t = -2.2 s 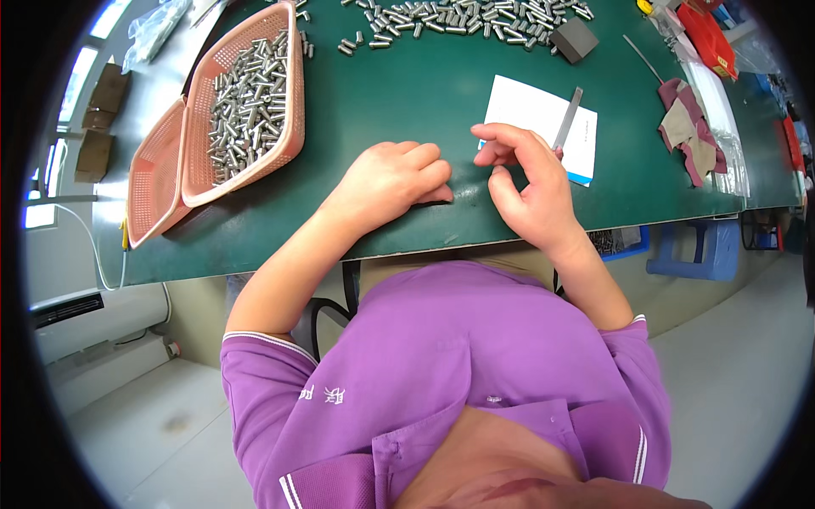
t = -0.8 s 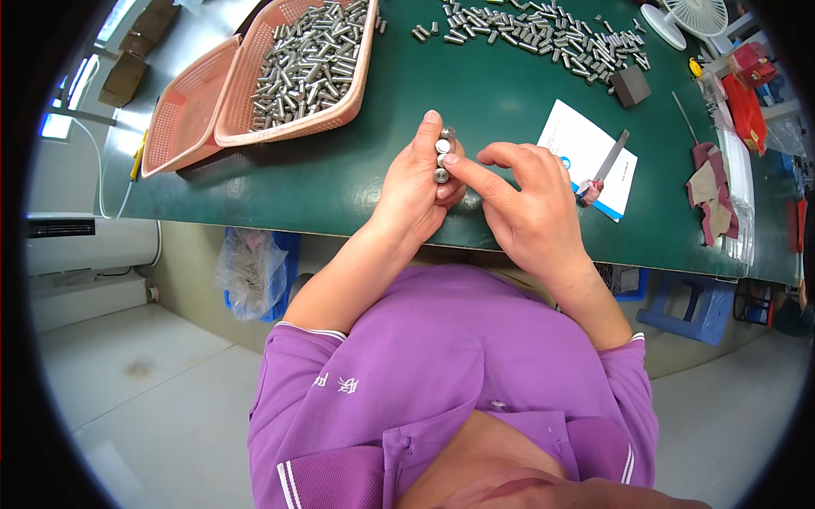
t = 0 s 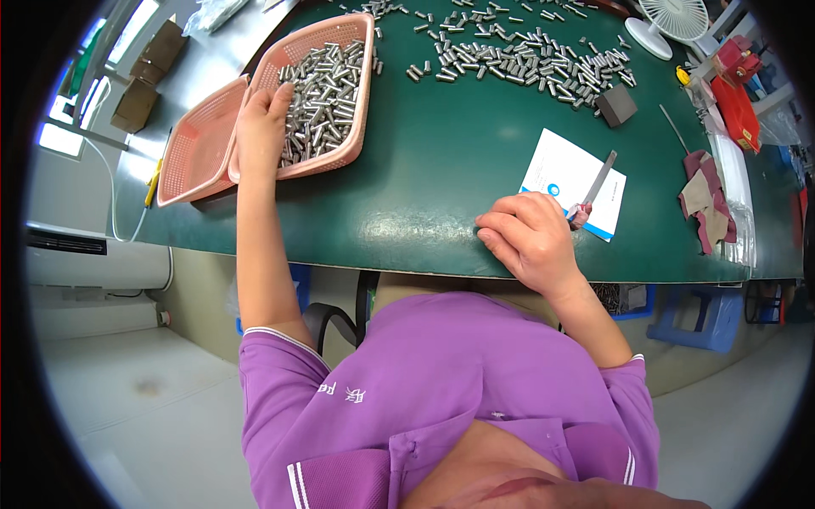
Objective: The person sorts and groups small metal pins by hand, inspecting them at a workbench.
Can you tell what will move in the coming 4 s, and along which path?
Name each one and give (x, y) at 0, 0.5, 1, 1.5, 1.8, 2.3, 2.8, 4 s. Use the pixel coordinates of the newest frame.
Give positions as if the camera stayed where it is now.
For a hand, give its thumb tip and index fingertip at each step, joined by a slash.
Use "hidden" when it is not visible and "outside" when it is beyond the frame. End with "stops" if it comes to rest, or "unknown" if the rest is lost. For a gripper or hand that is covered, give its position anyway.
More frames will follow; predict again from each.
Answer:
pink basket full of metal pins: (312, 99) (312, 99) (312, 99) (312, 99) (312, 99) (312, 99) (308, 101) (270, 72)
empty pink basket: (201, 146) (201, 146) (201, 146) (201, 146) (193, 148) (185, 187) (167, 187) (193, 207)
left hand: (289, 85)/(282, 108) (322, 141)/(321, 126) (316, 80)/(318, 69) (207, 142)/(194, 132) (226, 150)/(212, 139) (206, 219)/(196, 234) (214, 206)/(208, 217) (210, 244)/(203, 249)
right hand: (484, 236)/(489, 224) (483, 241)/(486, 230) (481, 235)/(485, 226) (482, 234)/(483, 220) (494, 222)/(492, 205) (465, 238)/(448, 193) (357, 163)/(339, 142) (585, 155)/(580, 99)

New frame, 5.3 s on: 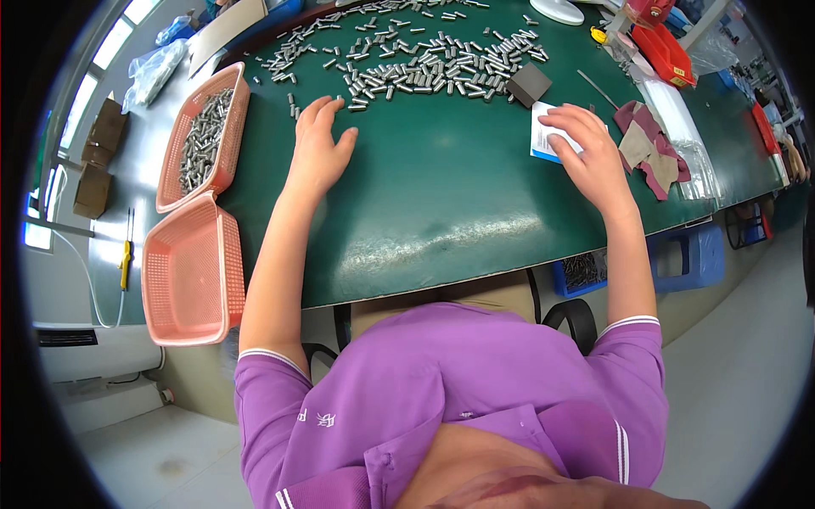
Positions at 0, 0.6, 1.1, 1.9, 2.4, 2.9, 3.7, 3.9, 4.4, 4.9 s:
dark gray sanding block: (528, 85) (528, 85) (528, 85) (528, 85) (528, 85) (528, 85) (528, 85) (528, 85) (535, 86) (444, 123)
handful of metal pins: (414, 84) (413, 92) (421, 154) (419, 162) (418, 165) (416, 168) (419, 164) stops
left hand: (351, 132)/(339, 101) (401, 114)/(399, 75) (409, 168)/(411, 121) (409, 182)/(407, 130) (405, 184)/(401, 129) (396, 186)/(396, 159) (409, 167)/(407, 149) (406, 162)/(407, 150) (405, 159)/(402, 150) (400, 157)/(398, 150)
right hand: (555, 138)/(546, 121) (430, 103)/(418, 88) (438, 157)/(418, 143) (446, 169)/(438, 158) (449, 174)/(450, 160) (454, 175)/(444, 160) (428, 176)/(411, 152) (440, 151)/(424, 118) (534, 100)/(542, 75) (458, 151)/(451, 114)

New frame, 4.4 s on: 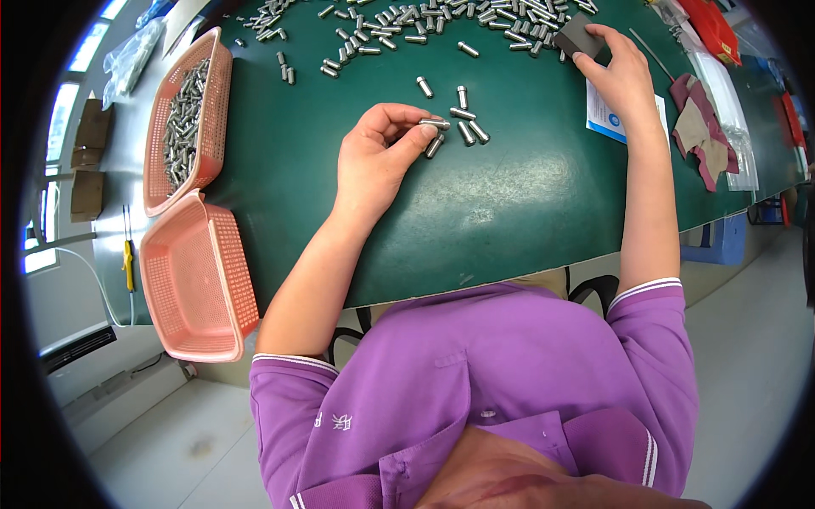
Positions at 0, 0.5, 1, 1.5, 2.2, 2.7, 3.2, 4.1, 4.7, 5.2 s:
dark gray sanding block: (578, 39) (480, 83) (488, 73) (480, 87) (466, 101) (469, 97) (509, 60) (442, 84) (499, 57) (499, 57)
handful of metal pins: (456, 134) (456, 134) (456, 134) (456, 134) (456, 134) (456, 134) (456, 134) (456, 134) (456, 134) (428, 137)
single metal pin: (434, 123) (430, 123) (428, 121) (432, 124) (428, 120) (430, 120) (421, 118) (396, 110) (389, 117) (398, 123)
left hand: (430, 127)/(425, 115) (424, 124)/(419, 114) (422, 125)/(419, 114) (424, 122)/(420, 115) (420, 115)/(420, 108) (416, 110)/(422, 114) (406, 100)/(424, 114) (374, 93)/(414, 103) (377, 102)/(388, 111) (399, 130)/(392, 135)
right hand: (578, 57)/(587, 28) (498, 118)/(489, 73) (500, 109)/(495, 62) (498, 131)/(485, 80) (489, 138)/(474, 91) (488, 137)/(476, 87) (514, 93)/(521, 50) (463, 132)/(451, 77) (486, 125)/(474, 92) (470, 151)/(467, 143)

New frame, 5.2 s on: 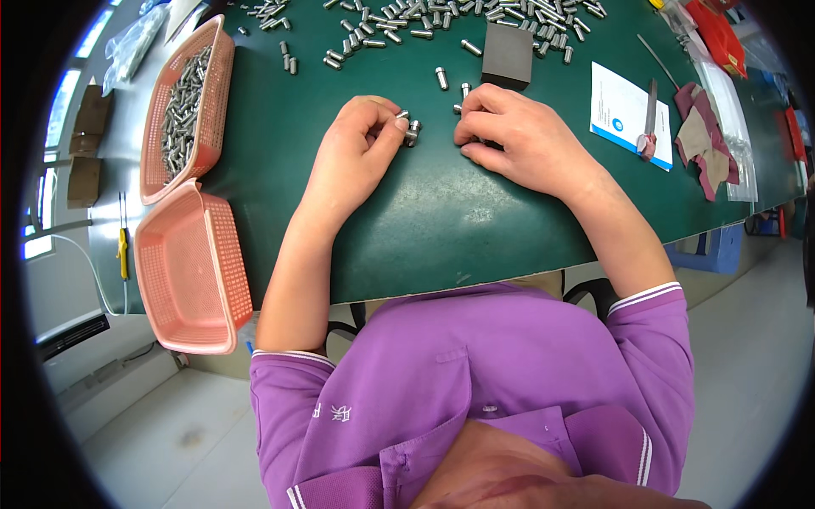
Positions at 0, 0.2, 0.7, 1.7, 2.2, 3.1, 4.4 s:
handful of metal pins: (430, 131) (436, 135) (440, 145) (446, 148) (437, 154) (445, 158) (450, 157)
single metal pin: (401, 116) (417, 121) (417, 121) hidden hidden hidden hidden
left hand: (401, 123)/(394, 127) (418, 132)/(408, 134) (418, 153)/(412, 146) (389, 179)/(385, 162) (436, 176)/(426, 135) (440, 180)/(433, 138) (407, 131)/(411, 115)
right hand: (473, 147)/(470, 139) (471, 146)/(468, 138) (465, 150)/(456, 131) (458, 160)/(475, 130) (471, 162)/(463, 141) (473, 163)/(463, 131) (516, 122)/(484, 109)

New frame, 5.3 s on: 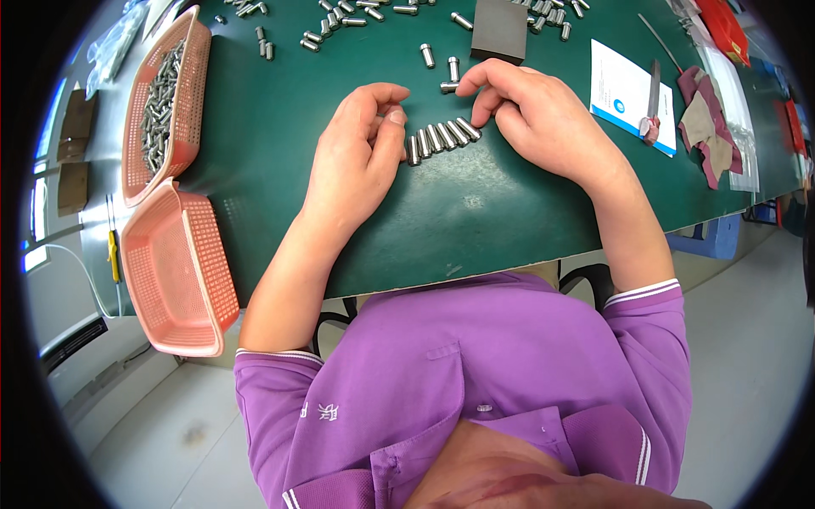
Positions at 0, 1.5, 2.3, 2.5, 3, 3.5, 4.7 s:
dark gray sanding block: (499, 31) (499, 31) (499, 31) (499, 31) (496, 27) (439, 57) (429, 53)
left hand: (397, 115)/(399, 97) (405, 111)/(400, 83) (413, 116)/(410, 80) (414, 117)/(408, 81) (409, 109)/(406, 75) (405, 109)/(406, 82) (401, 99)/(405, 71)
right hand: (511, 104)/(472, 89) (496, 115)/(462, 103) (502, 111)/(466, 98) (503, 103)/(470, 90) (497, 57)/(490, 15) (446, 101)/(421, 67) (448, 99)/(423, 54)

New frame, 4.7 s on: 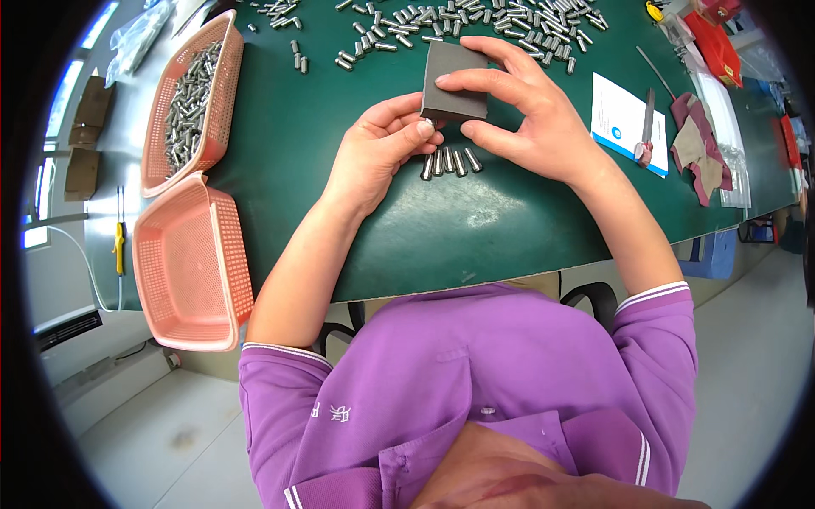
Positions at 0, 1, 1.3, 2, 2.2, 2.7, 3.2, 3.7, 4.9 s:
dark gray sanding block: (455, 83) (418, 90) (464, 70) (479, 71) (419, 90) (476, 71) (449, 80) (421, 89) (450, 73)
right hand: (468, 125)/(450, 83) (456, 128)/(421, 100) (485, 117)/(462, 83) (498, 114)/(471, 84) (456, 131)/(426, 105) (493, 109)/(467, 85) (470, 124)/(444, 98) (456, 129)/(428, 106) (473, 117)/(449, 90)

